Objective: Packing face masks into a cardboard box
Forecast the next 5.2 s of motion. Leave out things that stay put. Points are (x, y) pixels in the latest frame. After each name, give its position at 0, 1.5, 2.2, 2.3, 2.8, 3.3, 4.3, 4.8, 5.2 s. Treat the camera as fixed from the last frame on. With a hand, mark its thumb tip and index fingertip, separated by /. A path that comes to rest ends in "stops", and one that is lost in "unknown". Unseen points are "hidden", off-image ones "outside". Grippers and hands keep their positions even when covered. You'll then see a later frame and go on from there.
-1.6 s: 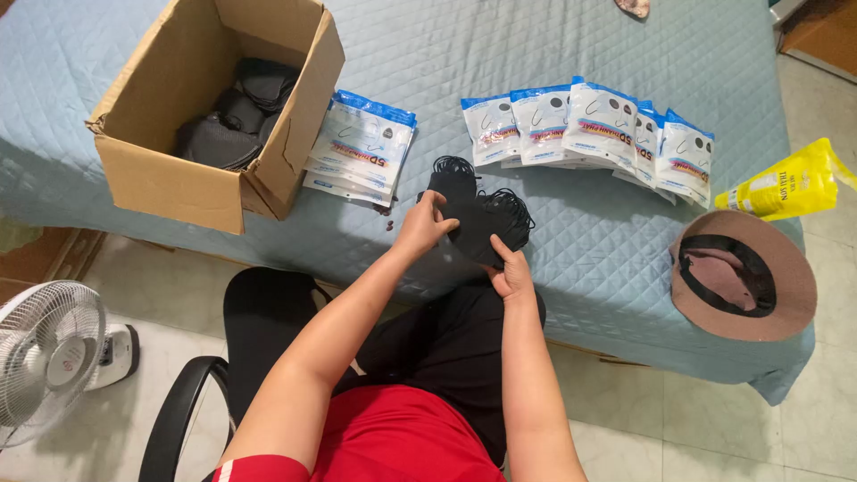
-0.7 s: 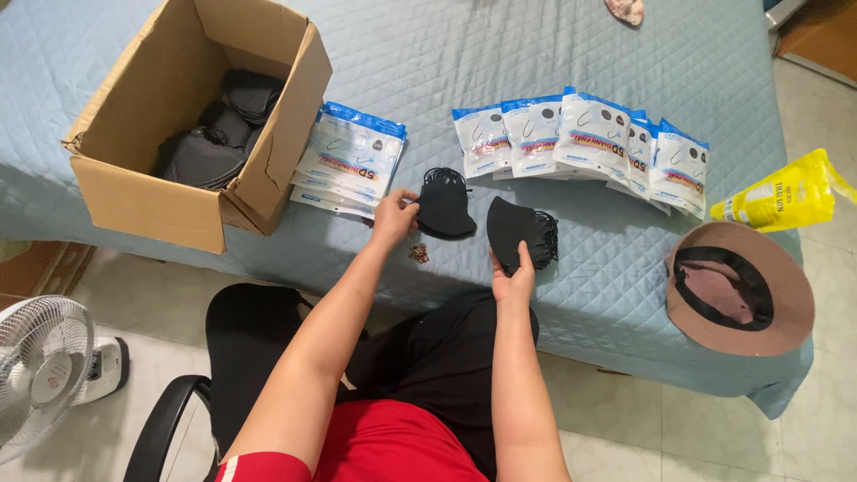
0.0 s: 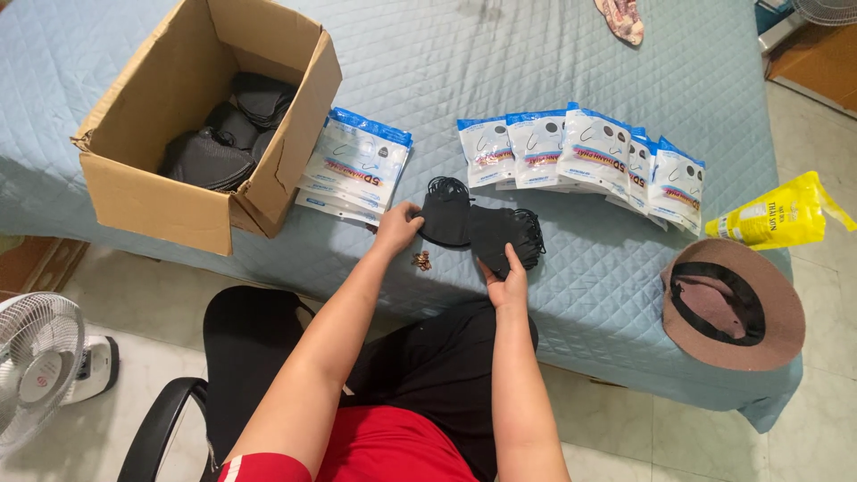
stack of black face masks: (505, 238) (483, 231) (489, 229) (488, 230) (480, 234) (485, 232) (503, 232) (481, 235) (478, 235)
black face mask: hidden hidden hidden hidden (471, 233) (463, 231) (439, 214) hidden hidden
left hand: (423, 219)/(419, 210) (426, 234)/(420, 210) (420, 229)/(411, 206) (420, 223)/(415, 208) (445, 222)/(438, 212) (433, 224)/(434, 219) (412, 219)/(412, 207) (445, 208)/(439, 199) (448, 229)/(431, 219)
right hand: (509, 240)/(505, 242) (487, 236)/(489, 230) (489, 236)/(491, 232) (486, 237)/(489, 232) (475, 240)/(477, 235) (488, 237)/(491, 233) (509, 235)/(501, 235) (480, 238)/(479, 232) (477, 241)/(473, 234)

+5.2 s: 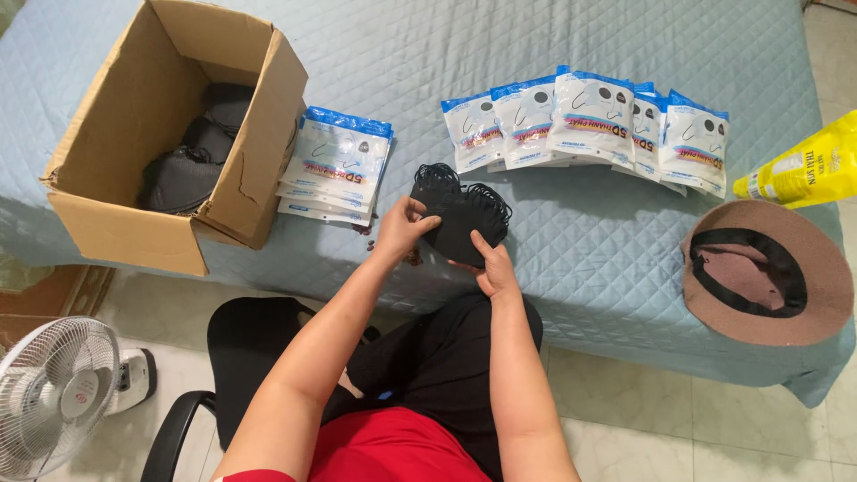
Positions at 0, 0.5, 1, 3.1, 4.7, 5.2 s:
stack of black face masks: (473, 225) (477, 223) (487, 222) (493, 223) (488, 222) (484, 226)
black face mask: (465, 224) (457, 220) (442, 213) (432, 208) (432, 208) hidden
left hand: (440, 222)/(423, 213) (423, 212)/(422, 214) (412, 214)/(412, 211) (197, 384)/(229, 385) unknown
right hand: (471, 231)/(468, 224) (482, 225)/(477, 221) (490, 223)/(486, 220) (511, 221)/(497, 220) (509, 224)/(492, 221) (499, 226)/(482, 226)

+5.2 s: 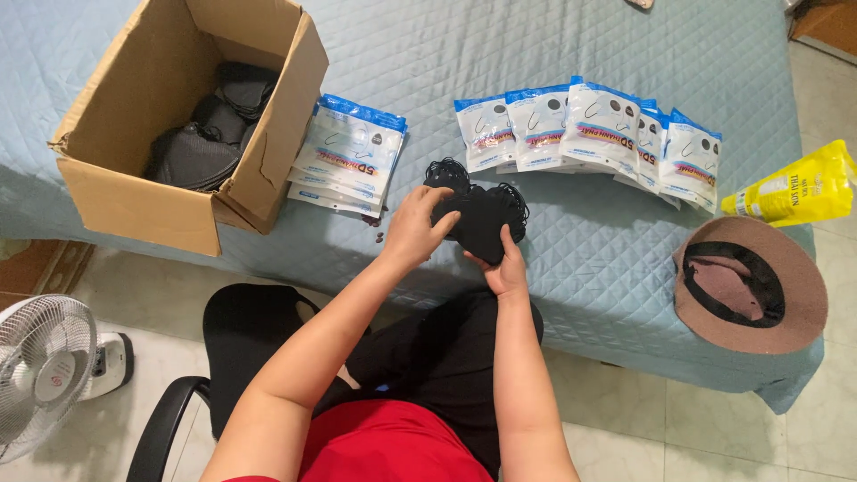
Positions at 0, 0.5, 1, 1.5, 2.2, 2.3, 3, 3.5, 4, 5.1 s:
stack of black face masks: (489, 222) (486, 225) (517, 221) (504, 220) (487, 221) (485, 221) (486, 221) (516, 222) (510, 223) (506, 223)
black face mask: hidden (468, 219) (448, 199) (445, 202) hidden hidden hidden hidden hidden hidden
black face mask: hidden hidden hidden hidden hidden hidden (466, 216) (446, 195) (439, 203) (439, 203)
left hand: (457, 213)/(451, 193) (438, 210)/(437, 204) (421, 203)/(422, 191) (419, 209)/(419, 195) (440, 205)/(439, 191) (446, 210)/(443, 194) (438, 209)/(439, 207) (419, 197)/(418, 187) (485, 266)/(491, 259) (468, 265)/(468, 259)
right hand: (504, 223)/(487, 223) (497, 224)/(485, 225) (533, 221)/(514, 224) (524, 218)/(504, 222) (504, 221)/(492, 222) (497, 223)/(489, 223) (495, 222)/(489, 222) (533, 223)/(519, 225) (526, 221)/(513, 222) (525, 224)/(511, 226)

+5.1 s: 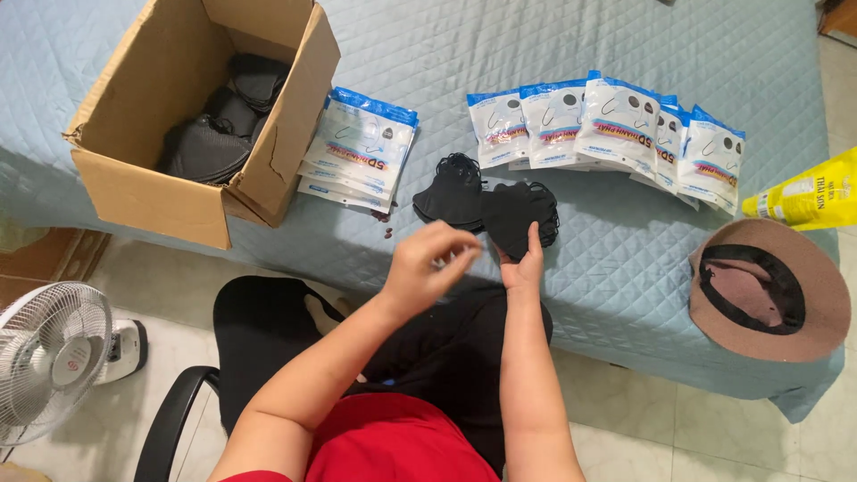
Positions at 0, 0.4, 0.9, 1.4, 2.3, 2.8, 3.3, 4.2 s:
stack of black face masks: (517, 217) (511, 217) (504, 216) (493, 218) (528, 218) (506, 216) (493, 220) (497, 221)
black face mask: hidden hidden hidden (483, 217) (457, 198) (453, 197) hidden hidden
left hand: (476, 258)/(476, 252) (438, 245)/(435, 242) (446, 239)/(442, 237) (457, 214)/(449, 200) (432, 198)/(430, 190) (430, 197)/(427, 187) (460, 209)/(457, 192) (449, 208)/(451, 195)
right hand: (536, 218)/(522, 220) (530, 220)/(517, 220) (520, 220)/(513, 217) (503, 222)/(497, 217) (537, 217)/(522, 219) (524, 215)/(505, 217) (509, 218)/(495, 222) (513, 217)/(499, 213)

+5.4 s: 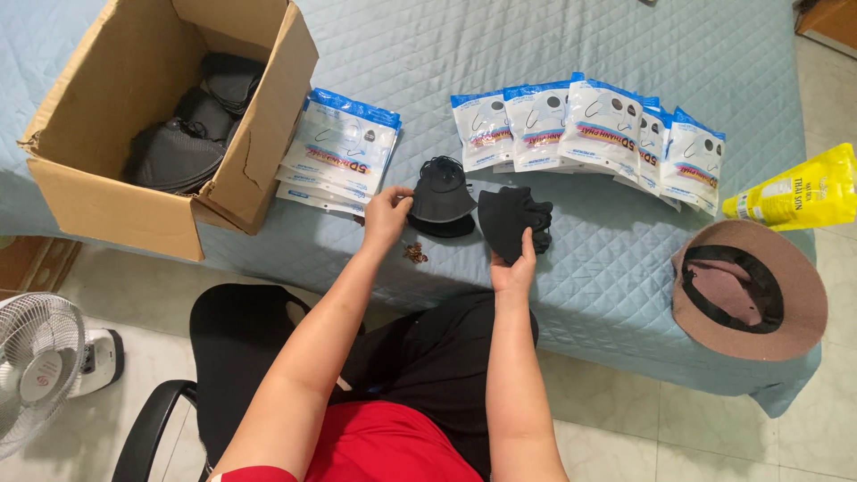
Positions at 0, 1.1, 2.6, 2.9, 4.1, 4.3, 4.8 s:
stack of black face masks: (512, 222) (484, 223) (500, 221) (488, 222) (483, 226) (490, 228) (506, 221)
black face mask: hidden (473, 221) (437, 203) (438, 202) hidden hidden hidden
black face mask: hidden hidden hidden hidden (459, 218) (453, 214) (441, 181)
left hand: (410, 200)/(411, 194) (440, 210)/(439, 201) (406, 208)/(407, 196) (412, 203)/(413, 194) (426, 208)/(427, 204) (425, 204)/(427, 201) (411, 188)/(410, 180)
right hand: (530, 223)/(518, 227) (490, 226)/(490, 221) (504, 225)/(495, 225) (513, 219)/(488, 222) (505, 220)/(484, 221) (503, 220)/(485, 222) (528, 221)/(508, 224)

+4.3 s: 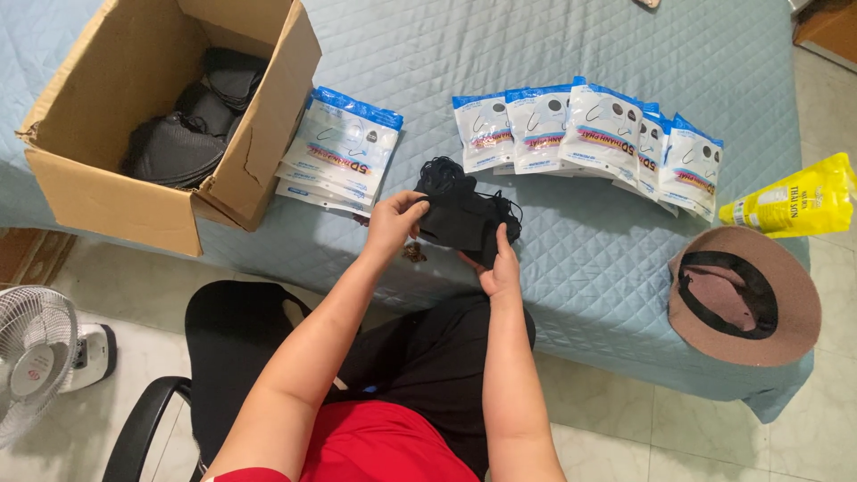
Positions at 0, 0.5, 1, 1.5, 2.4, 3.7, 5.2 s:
stack of black face masks: (489, 229) (505, 223) (501, 222) (488, 223) (480, 230) (490, 224) (473, 232)
black face mask: (453, 214) (442, 181) (438, 197) (438, 197) hidden hidden hidden
black face mask: hidden hidden hidden hidden (462, 228) (435, 201) (434, 186)
left hand: (425, 204)/(427, 201) (412, 188)/(410, 179) (403, 203)/(402, 192) (418, 201)/(410, 186) (434, 218)/(428, 216) (408, 206)/(403, 194) (430, 213)/(431, 210)
right hand: (502, 221)/(484, 223) (527, 223)/(507, 225) (528, 221)/(500, 223) (507, 220)/(487, 225) (495, 223)/(477, 226) (503, 223)/(486, 226) (482, 229)/(472, 228)

